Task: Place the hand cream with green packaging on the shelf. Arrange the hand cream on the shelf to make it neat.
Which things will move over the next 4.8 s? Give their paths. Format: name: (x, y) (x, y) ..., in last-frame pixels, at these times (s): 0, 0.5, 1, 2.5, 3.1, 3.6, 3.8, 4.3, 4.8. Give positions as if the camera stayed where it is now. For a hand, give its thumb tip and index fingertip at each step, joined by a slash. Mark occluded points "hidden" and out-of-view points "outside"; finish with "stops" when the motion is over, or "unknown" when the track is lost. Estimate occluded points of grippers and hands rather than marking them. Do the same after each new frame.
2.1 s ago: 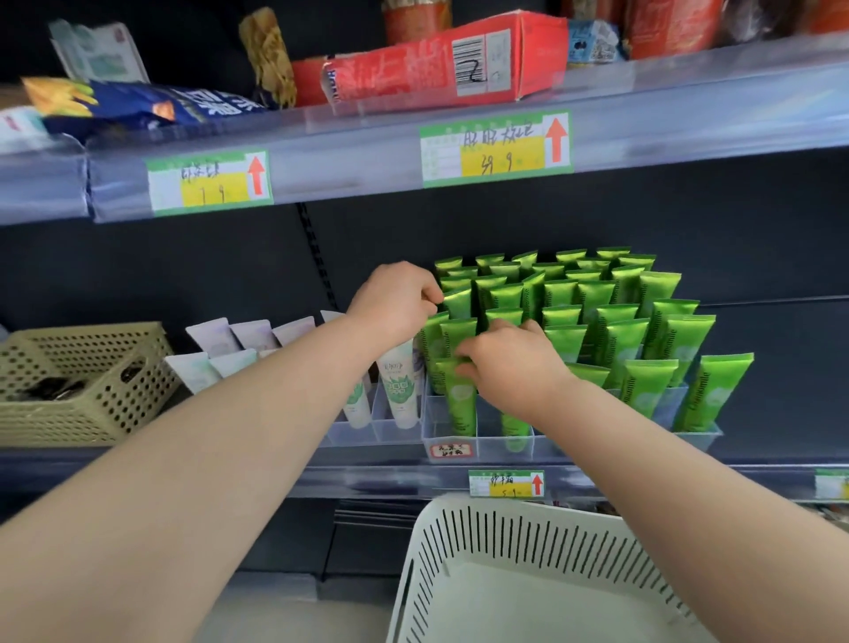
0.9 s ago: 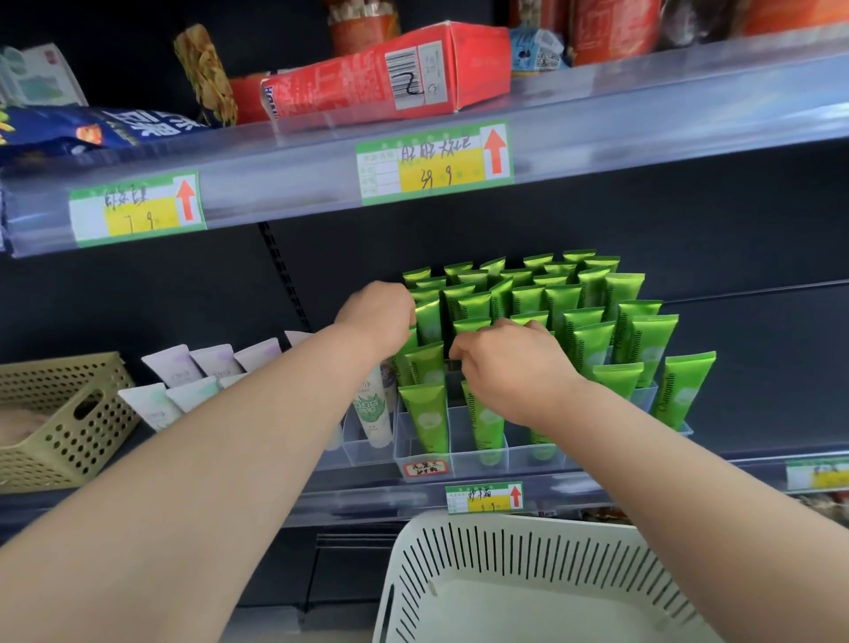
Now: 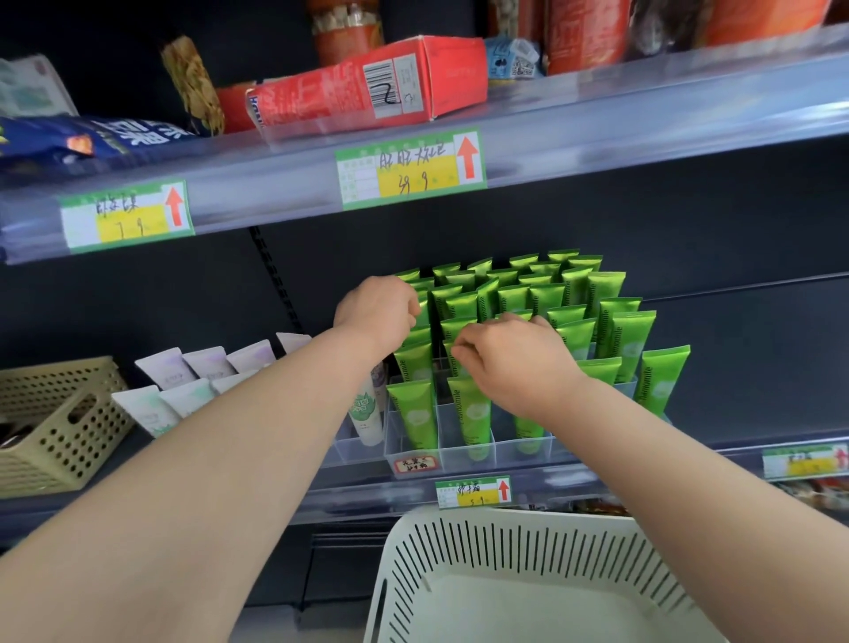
clear divided tray of green tubes: (528, 432) (528, 432) (528, 432) (536, 441) (549, 434) (549, 434) (557, 432) (599, 427) (670, 413)
left hand: (406, 313)/(416, 309) (408, 311)/(422, 310) (415, 398)/(433, 394) (404, 484)/(410, 467) (445, 497)/(440, 444) (442, 517)/(443, 442) (453, 512)/(455, 441) (555, 519)/(507, 447) (630, 508)/(573, 433)
right hand: (457, 341)/(464, 352) (472, 347)/(478, 353) (540, 454)/(544, 436) (548, 482)/(560, 434) (575, 483)/(586, 433) (579, 485)/(589, 430) (589, 484)/(600, 430) (636, 477)/(651, 427) (707, 462)/(725, 419)

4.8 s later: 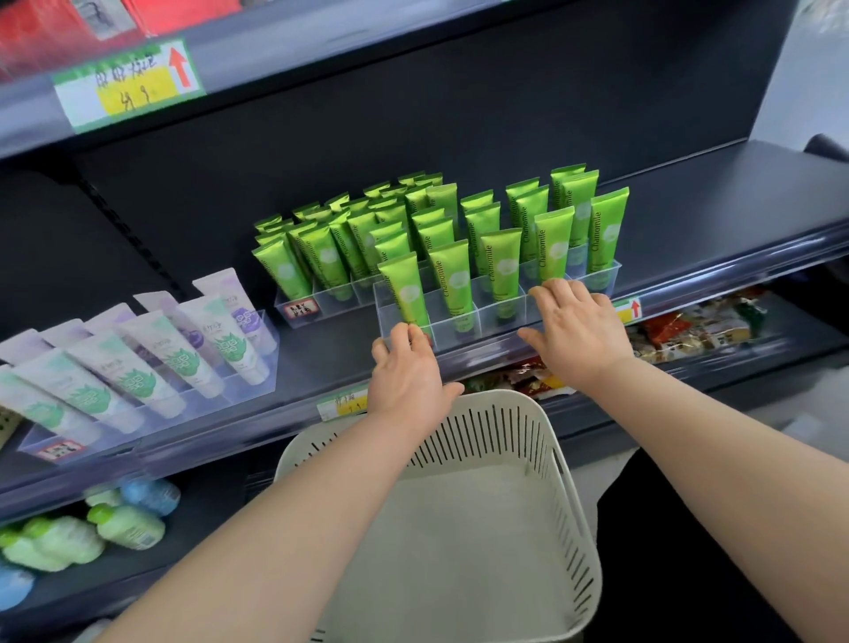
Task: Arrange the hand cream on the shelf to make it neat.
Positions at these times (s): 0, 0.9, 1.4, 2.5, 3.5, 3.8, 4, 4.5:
clear divided tray of green tubes: (496, 296) (551, 271) (564, 267) (593, 257) (611, 266) stops
clear divided tray of green tubes: (358, 282) (358, 282) (358, 282) (358, 282) (385, 288) (386, 288) (386, 290) (382, 304)
left hand: (464, 376)/(418, 328) (529, 351)/(484, 300) (538, 345)/(498, 293) (542, 333)/(525, 285) (359, 307)/(338, 274) (361, 305)/(339, 278) (363, 305)/(340, 282) (358, 326)/(335, 297)
right hand: (519, 326)/(536, 291) (564, 297)/(585, 277) (577, 285)/(599, 269) (599, 291)/(600, 276) (398, 288)/(410, 253) (393, 284)/(412, 262) (393, 287)/(412, 266) (393, 306)/(410, 282)

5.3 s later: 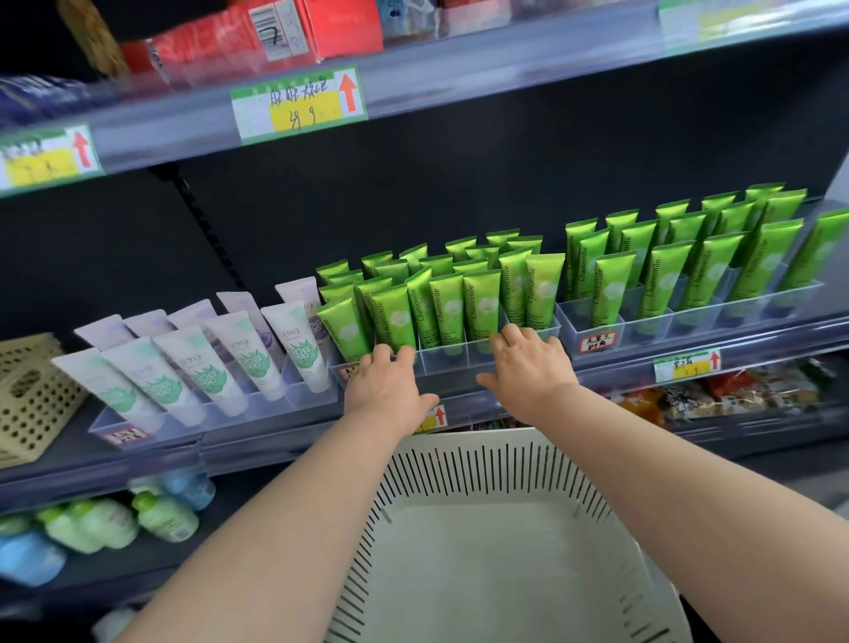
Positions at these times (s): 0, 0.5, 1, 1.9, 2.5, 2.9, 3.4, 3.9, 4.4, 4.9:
clear divided tray of green tubes: (447, 351) (452, 365) (464, 367) (465, 359) stops
green hand cream tube: (541, 289) (541, 289) (541, 289) (550, 310) (557, 304) (557, 304) (557, 304) (557, 304) (557, 305) hidden
green hand cream tube: (482, 305) (482, 305) (482, 305) (482, 305) (482, 305) (482, 305) (482, 305) (482, 305) (482, 305) (491, 321)
left hand: (438, 390)/(410, 347) (429, 410)/(411, 364) (441, 351)/(434, 333) (521, 253)/(514, 261) (521, 229)/(525, 231) (498, 234)/(512, 234) (519, 221)/(525, 223) (542, 243)/(543, 242) (509, 237)/(515, 231) (468, 261)/(471, 257)
right hand: (473, 367)/(493, 340) (485, 383)/(500, 353) (526, 353)/(529, 326) (579, 289)/(567, 280) (584, 251)/(572, 248) (588, 259)/(569, 251) (590, 262)/(566, 251) (587, 265)/(568, 255) (572, 263)/(561, 252) (510, 309)/(502, 304)

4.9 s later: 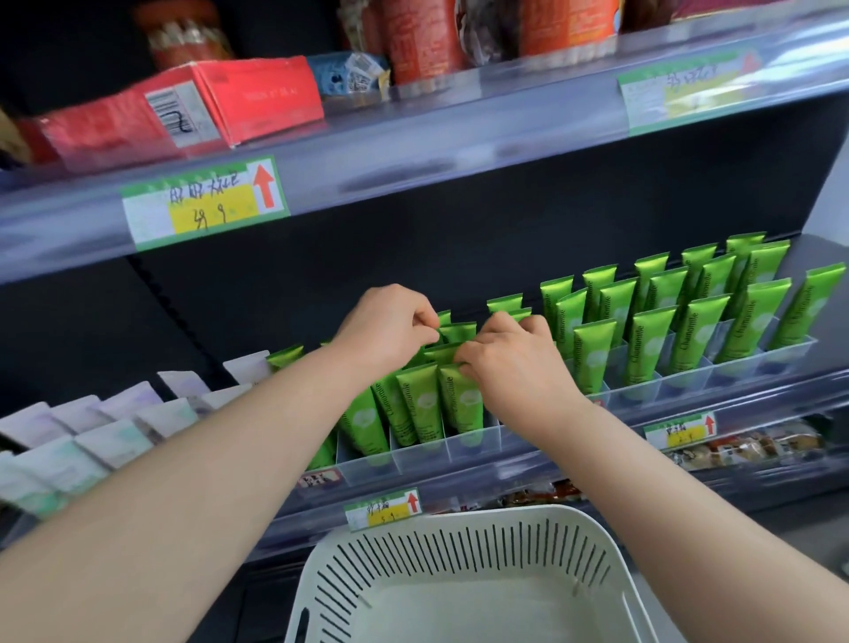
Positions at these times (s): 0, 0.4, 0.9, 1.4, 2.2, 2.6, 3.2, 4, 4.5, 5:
green hand cream tube: (463, 398) (476, 394) (519, 394) (503, 377) stops
green hand cream tube: (422, 402) (422, 402) (422, 402) (422, 402) (479, 396) hidden hidden hidden hidden hidden
green hand cream tube: (362, 420) (362, 420) (362, 420) (362, 420) (362, 420) (419, 405) stops
left hand: (435, 332)/(439, 327) (451, 348)/(446, 347) (463, 320)/(460, 325) (435, 313)/(445, 317) (421, 316)/(434, 302) (385, 353)/(394, 336) (394, 346)/(420, 329) (385, 327)/(402, 305) (367, 322)/(391, 310) (383, 312)/(410, 305)
right hand: (484, 383)/(474, 380) (478, 383)/(477, 353) (498, 351)/(491, 333) (511, 333)/(495, 325) (473, 354)/(464, 340) (436, 371)/(421, 366) (437, 380)/(432, 365) (437, 370)/(436, 359) (431, 365)/(433, 356) (433, 363)/(436, 359)

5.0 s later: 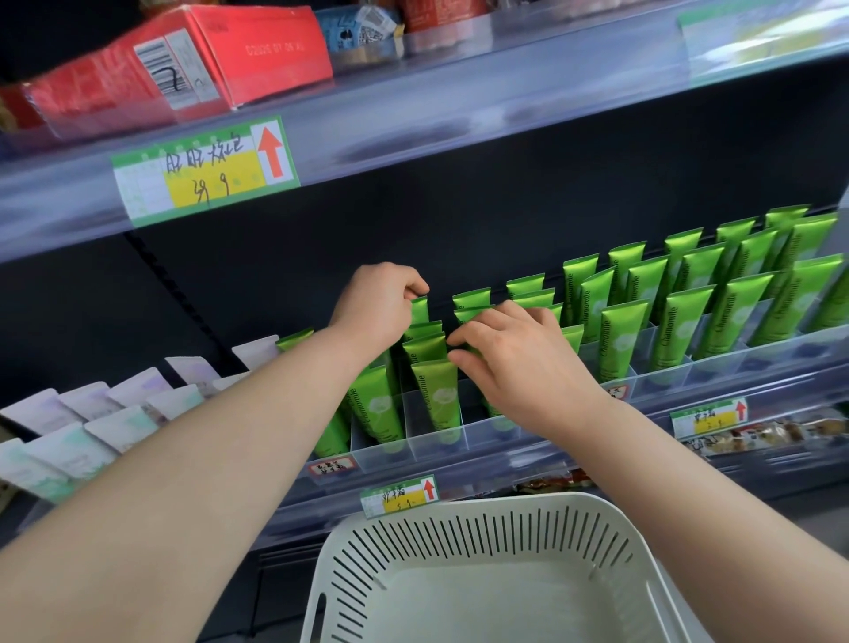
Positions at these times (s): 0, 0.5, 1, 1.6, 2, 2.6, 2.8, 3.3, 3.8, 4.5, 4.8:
green hand cream tube: (332, 432) (332, 432) (332, 432) (332, 432) (332, 432) (332, 432) (332, 432) (332, 432) (332, 432) (332, 432) (324, 416)
left hand: (397, 295)/(426, 287) (404, 295)/(430, 285) (347, 320)/(375, 304) (347, 339)/(362, 328) (336, 352)/(365, 338) (360, 336)/(366, 319) (329, 310)/(349, 298) (352, 302)/(374, 288) (354, 301)/(371, 293) (357, 323)/(364, 310) (278, 356)/(290, 341)
right hand: (453, 348)/(455, 344) (456, 351)/(458, 345) (410, 370)/(398, 363) (396, 377)/(382, 372) (401, 380)/(403, 364) (402, 379)/(407, 360) (396, 373)/(405, 353) (407, 370)/(410, 343) (400, 364)/(402, 341) (384, 368)/(388, 347) (340, 385)/(316, 371)

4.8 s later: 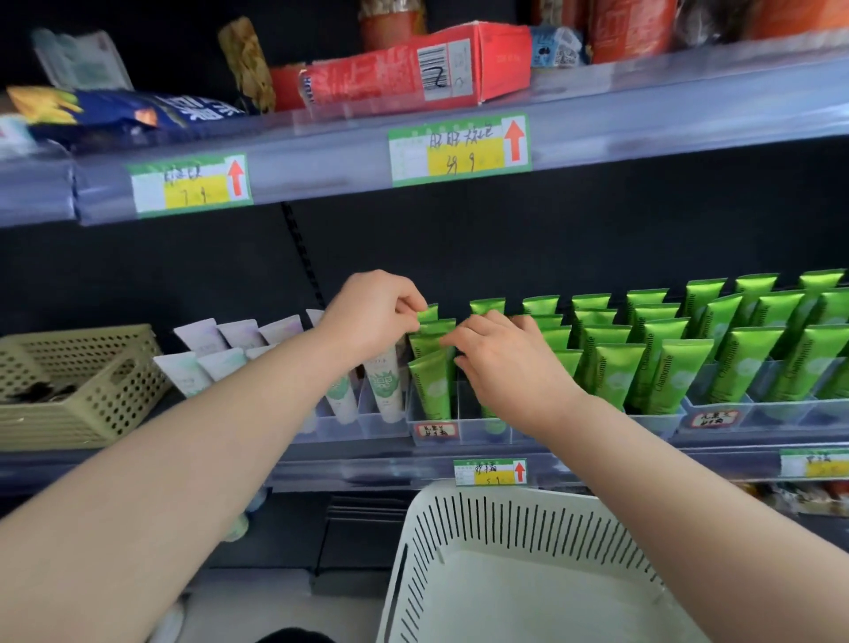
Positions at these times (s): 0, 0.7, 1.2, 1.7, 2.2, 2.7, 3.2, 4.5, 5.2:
left hand: (413, 321)/(424, 310) (413, 329)/(423, 319) (424, 330)/(433, 332) (413, 299)/(421, 290) (422, 295)/(441, 295) (437, 293)/(445, 289) (478, 339)/(488, 334) (522, 345)/(541, 346) (545, 338)/(542, 311)
right hand: (467, 355)/(445, 339) (442, 361)/(446, 347) (471, 358)/(475, 338) (469, 349)/(475, 331) (476, 351)/(483, 334) (478, 354)/(484, 337) (545, 405)/(545, 372) (589, 405)/(586, 345) (579, 400)/(581, 340)

